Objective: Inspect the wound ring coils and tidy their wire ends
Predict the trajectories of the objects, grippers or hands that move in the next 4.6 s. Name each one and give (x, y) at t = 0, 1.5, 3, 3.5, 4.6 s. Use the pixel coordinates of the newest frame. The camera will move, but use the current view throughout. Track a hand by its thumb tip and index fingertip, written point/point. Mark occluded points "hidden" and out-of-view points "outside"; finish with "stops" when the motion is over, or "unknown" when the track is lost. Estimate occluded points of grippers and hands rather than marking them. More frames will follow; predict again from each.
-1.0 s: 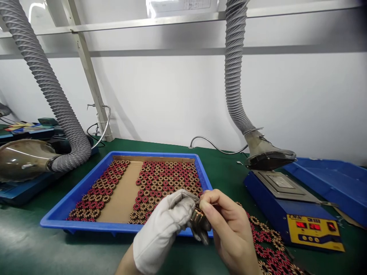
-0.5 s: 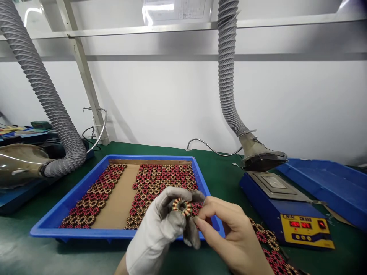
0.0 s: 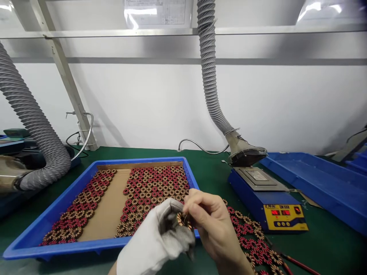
copper-wound ring coil: (185, 220) (181, 219) (179, 220) (179, 220) (168, 208)
left hand: (202, 232)/(185, 221) (180, 207)/(184, 212) (200, 240)/(182, 218) (176, 215)/(184, 212) (172, 213)/(180, 198)
right hand: (190, 200)/(187, 215) (183, 211)/(183, 221) (187, 214)/(180, 220) (185, 213)/(182, 228) (184, 206)/(183, 221)

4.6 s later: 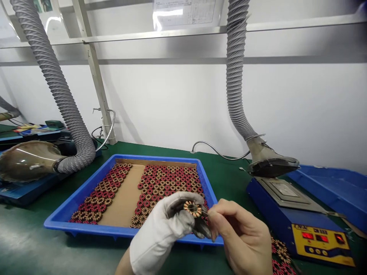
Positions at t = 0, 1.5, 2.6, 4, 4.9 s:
copper-wound ring coil: (193, 209) (193, 230) (186, 228) (186, 228) (184, 224)
left hand: (199, 215)/(204, 201) (191, 226)/(204, 232) (184, 227)/(195, 227) (184, 224)/(195, 231) (189, 228)/(195, 234)
right hand: (207, 209)/(205, 225) (220, 216)/(214, 220) (205, 221)/(199, 221) (206, 224)/(202, 224) (208, 221)/(198, 221)

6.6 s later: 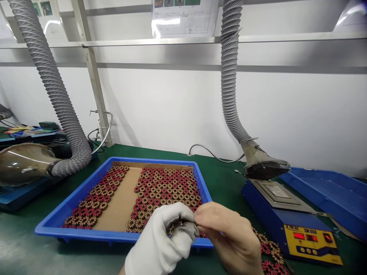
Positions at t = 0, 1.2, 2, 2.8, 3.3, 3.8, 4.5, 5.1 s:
copper-wound ring coil: (181, 224) (181, 225) (189, 209) (185, 209) (192, 206) (184, 223) (187, 210) (181, 210)
left hand: (183, 232)/(192, 235) (183, 225)/(196, 228) (185, 202)/(181, 181) (185, 215)/(187, 216) (186, 226)/(190, 200) (164, 197)/(162, 204) (163, 200)/(165, 193) (156, 190)/(152, 182)
right hand: (200, 226)/(193, 228) (228, 207)/(224, 217) (192, 211)/(185, 198) (189, 216)/(183, 199) (200, 199)/(189, 198) (190, 222)/(183, 209) (194, 210)/(189, 201) (187, 208)/(183, 201)

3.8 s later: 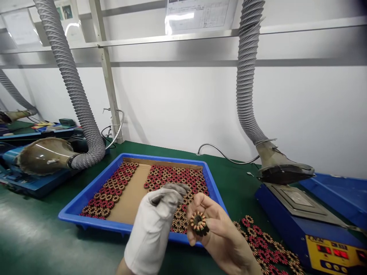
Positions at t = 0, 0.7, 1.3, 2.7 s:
copper-wound ring coil: (199, 223) (202, 210) (196, 209) hidden
left hand: (180, 195)/(177, 202) (177, 198)/(179, 191) (171, 188)/(166, 180) (141, 201)/(140, 197)
right hand: (207, 222)/(197, 209) (210, 211)/(204, 201) (202, 208)/(197, 201) (217, 198)/(219, 215)

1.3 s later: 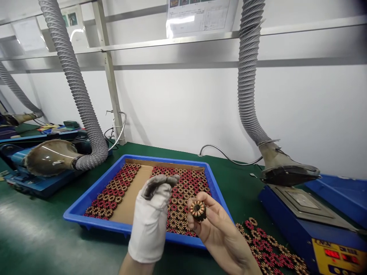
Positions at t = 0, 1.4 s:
left hand: (173, 189)/(169, 181) (144, 202)/(143, 198)
right hand: (204, 209)/(199, 202) (219, 200)/(222, 216)

